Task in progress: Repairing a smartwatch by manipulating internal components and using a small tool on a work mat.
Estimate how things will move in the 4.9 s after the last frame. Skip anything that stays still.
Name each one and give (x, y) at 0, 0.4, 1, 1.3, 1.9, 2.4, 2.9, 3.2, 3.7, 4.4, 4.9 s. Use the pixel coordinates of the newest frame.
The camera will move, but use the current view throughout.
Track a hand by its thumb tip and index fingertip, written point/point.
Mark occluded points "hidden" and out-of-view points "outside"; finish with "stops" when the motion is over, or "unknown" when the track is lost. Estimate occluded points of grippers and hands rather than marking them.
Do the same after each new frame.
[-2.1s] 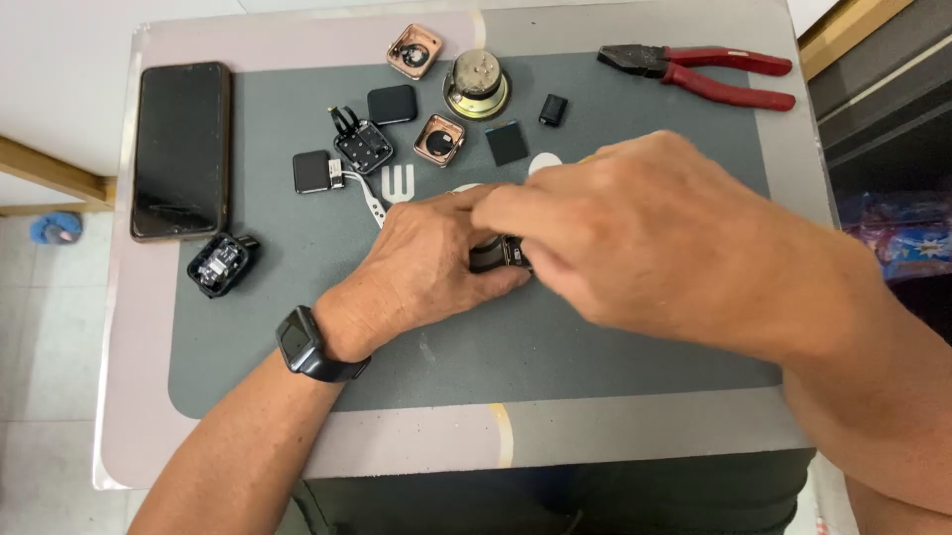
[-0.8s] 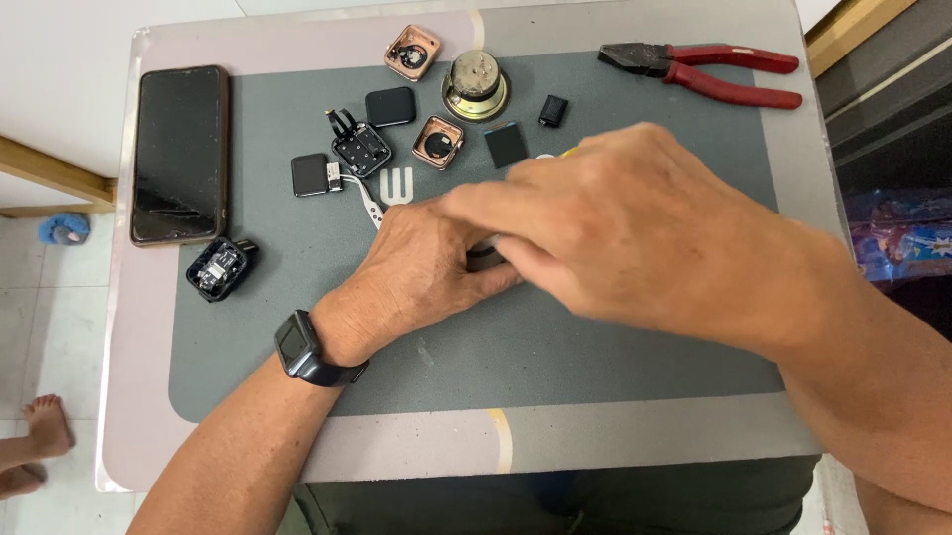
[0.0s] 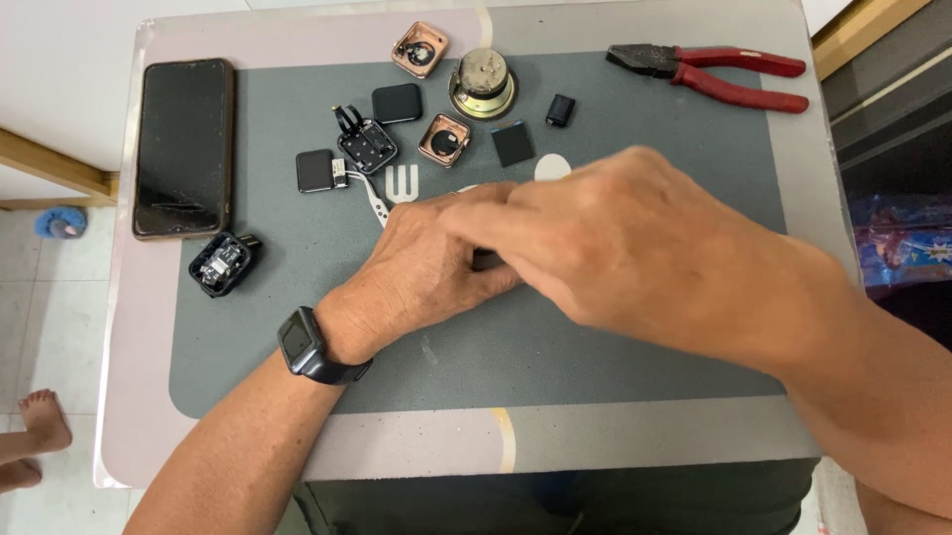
opened smartwatch with dark strap: (488, 260) (490, 257) (490, 256) (491, 258) (498, 258) (513, 254) (528, 252) (527, 250) (521, 250) (506, 252) (519, 250)
left hand: (527, 259)/(529, 196) (524, 260)/(477, 252) (527, 261)/(527, 202) (533, 261)/(526, 195) (529, 267)/(526, 194) (527, 268)/(506, 238) (539, 270)/(498, 227) (537, 270)/(502, 224) (529, 261)/(511, 210) (529, 261)/(515, 231) (524, 262)/(512, 211)
right hand: (529, 224)/(477, 237) (517, 199)/(525, 228) (508, 212)/(494, 235) (544, 225)/(503, 259) (537, 232)/(442, 233) (519, 215)/(478, 203) (523, 218)/(500, 228) (526, 213)/(500, 224) (551, 229)/(470, 223) (524, 221)/(505, 223) (552, 227)/(459, 225)

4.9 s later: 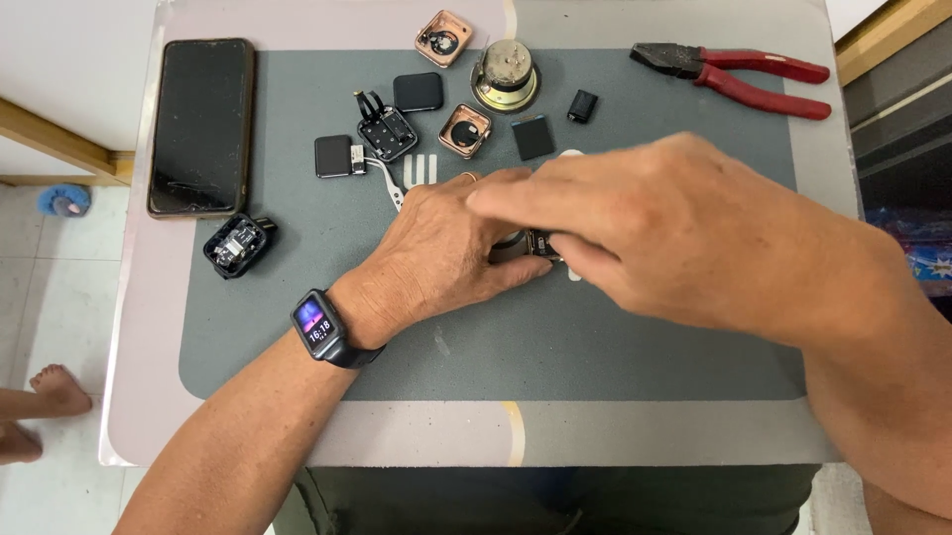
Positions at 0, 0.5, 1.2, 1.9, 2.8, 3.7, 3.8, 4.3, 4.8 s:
small yellow-handled screwdriver: hidden hidden (580, 219) hidden hidden (595, 156) (601, 149) (595, 156) (605, 144)
opened smartwatch with dark strap: (535, 244) (527, 244) (536, 244) (524, 245) (514, 248) (529, 245) (517, 244) (529, 245) (520, 245)
left hand: (540, 256)/(530, 203) (541, 259)/(528, 228) (543, 259)/(541, 216) (537, 258)/(525, 231) (553, 255)/(542, 184) (546, 257)/(538, 184) (545, 256)/(524, 232) (548, 257)/(535, 184) (540, 257)/(512, 239)
right hand: (576, 220)/(483, 213) (538, 202)/(519, 199) (538, 208)/(605, 228) (534, 200)/(518, 203) (544, 214)/(479, 226) (565, 227)/(460, 202) (528, 218)/(482, 194) (563, 222)/(462, 205) (528, 190)/(519, 196)

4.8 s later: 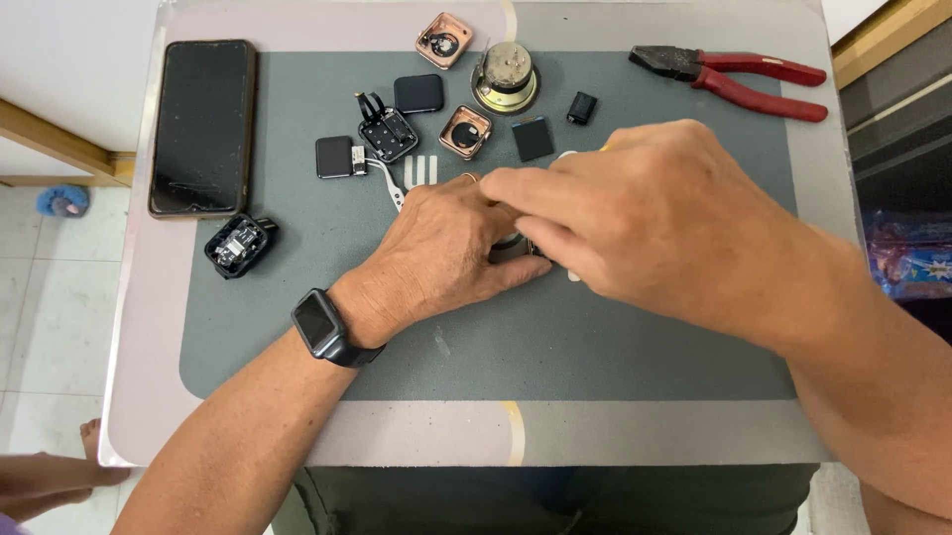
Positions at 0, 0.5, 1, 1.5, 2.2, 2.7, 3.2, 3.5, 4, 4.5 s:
small yellow-handled screwdriver: (605, 147) (595, 165) hidden hidden hidden (600, 152) hidden hidden hidden hidden
left hand: (541, 259)/(513, 240) (550, 257)/(541, 188) (541, 258)/(535, 221) (540, 258)/(535, 222) (541, 258)/(528, 233) (540, 253)/(526, 215) (539, 259)/(529, 231) (541, 260)/(523, 234) (548, 258)/(532, 203) (547, 257)/(520, 237)
right hand: (530, 192)/(521, 198) (571, 235)/(465, 214) (559, 210)/(491, 213) (555, 215)/(495, 209) (532, 203)/(505, 200) (564, 221)/(469, 198) (530, 198)/(514, 197) (533, 200)/(509, 206) (564, 228)/(477, 221) (539, 194)/(525, 213)

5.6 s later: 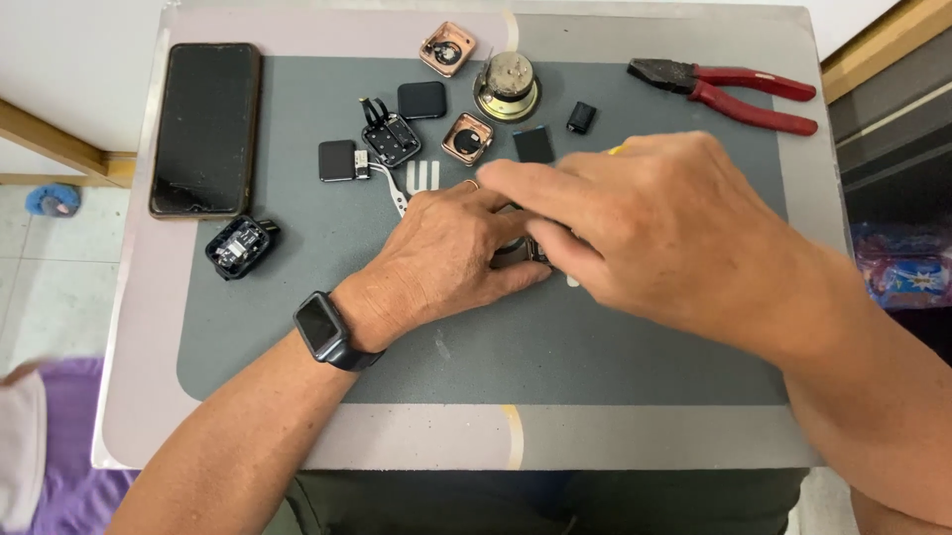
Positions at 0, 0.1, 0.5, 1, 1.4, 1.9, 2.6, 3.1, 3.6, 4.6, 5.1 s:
small yellow-handled screwdriver: (616, 150) (609, 158) (612, 155) hidden hidden hidden (563, 224) (616, 153) (599, 164) (608, 166) (609, 163)
left hand: (540, 263)/(535, 235) (536, 261)/(527, 242) (540, 262)/(533, 237) (546, 268)/(529, 242) (545, 260)/(533, 233) (543, 264)/(519, 245) (542, 266)/(535, 235) (544, 266)/(526, 243) (538, 264)/(524, 243) (547, 266)/(517, 245) (546, 263)/(542, 209)
right hand: (549, 190)/(506, 181) (563, 219)/(481, 189) (539, 213)/(495, 188) (555, 211)/(492, 196) (565, 221)/(484, 213) (560, 211)/(487, 198) (561, 209)/(489, 184) (536, 184)/(536, 208) (550, 207)/(472, 193) (533, 200)/(519, 216) (558, 221)/(486, 222)

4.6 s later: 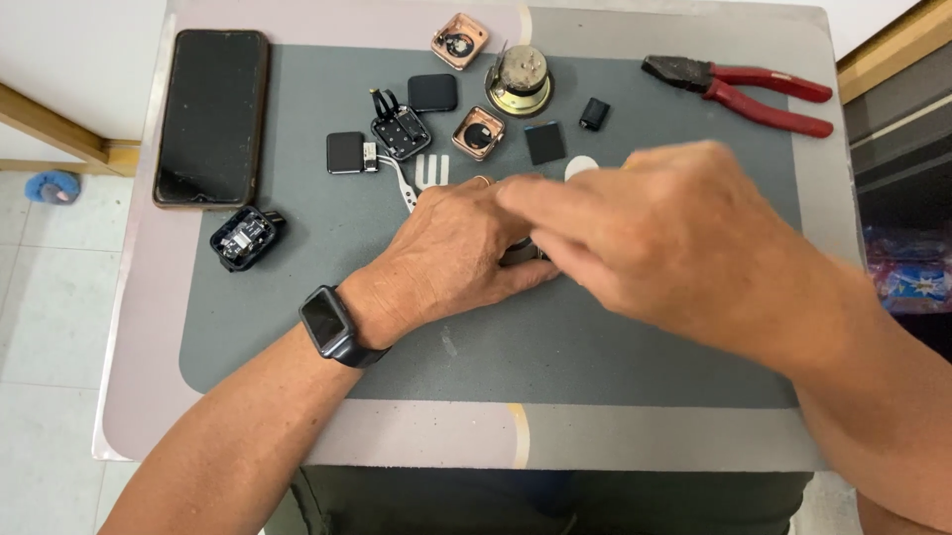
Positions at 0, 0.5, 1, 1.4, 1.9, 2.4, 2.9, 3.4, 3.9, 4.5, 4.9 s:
small yellow-handled screwdriver: (626, 163) (627, 160) (628, 156) (629, 153) (614, 177) hidden hidden hidden (593, 223) hidden hidden
opened smartwatch with dark strap: (525, 251) (541, 250) (529, 250) (528, 250) (532, 253) (543, 248) (535, 249) (550, 247) stops
left hand: (557, 264)/(526, 242) (555, 261)/(553, 206) (559, 262)/(529, 243) (554, 258)/(540, 240) (558, 263)/(553, 187) (552, 266)/(542, 235) (558, 261)/(552, 209) (550, 263)/(534, 238) (555, 266)/(547, 231) (555, 260)/(534, 220) (554, 264)/(548, 226)
right hand: (548, 197)/(534, 213) (573, 218)/(500, 218) (542, 206)/(555, 217) (547, 219)/(510, 190) (574, 240)/(476, 209) (557, 206)/(513, 192) (556, 224)/(501, 214) (576, 228)/(497, 204) (562, 213)/(578, 213) (579, 239)/(493, 208) (560, 223)/(529, 227)

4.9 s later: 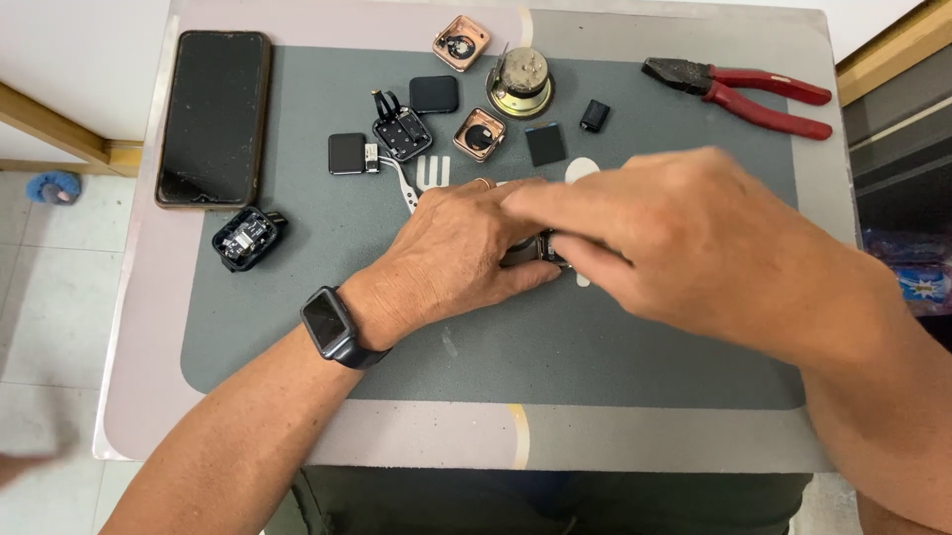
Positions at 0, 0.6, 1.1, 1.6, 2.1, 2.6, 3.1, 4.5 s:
left hand: (552, 266)/(547, 227) (552, 261)/(519, 239) (553, 268)/(531, 241) (550, 266)/(548, 231) (554, 264)/(539, 216) (552, 269)/(533, 240) (555, 263)/(551, 200) (551, 265)/(539, 239)
right hand: (557, 224)/(527, 228) (578, 232)/(496, 207) (562, 210)/(529, 201) (563, 208)/(532, 207) (586, 233)/(496, 214) (564, 205)/(534, 196) (579, 232)/(499, 216) (567, 210)/(529, 207)

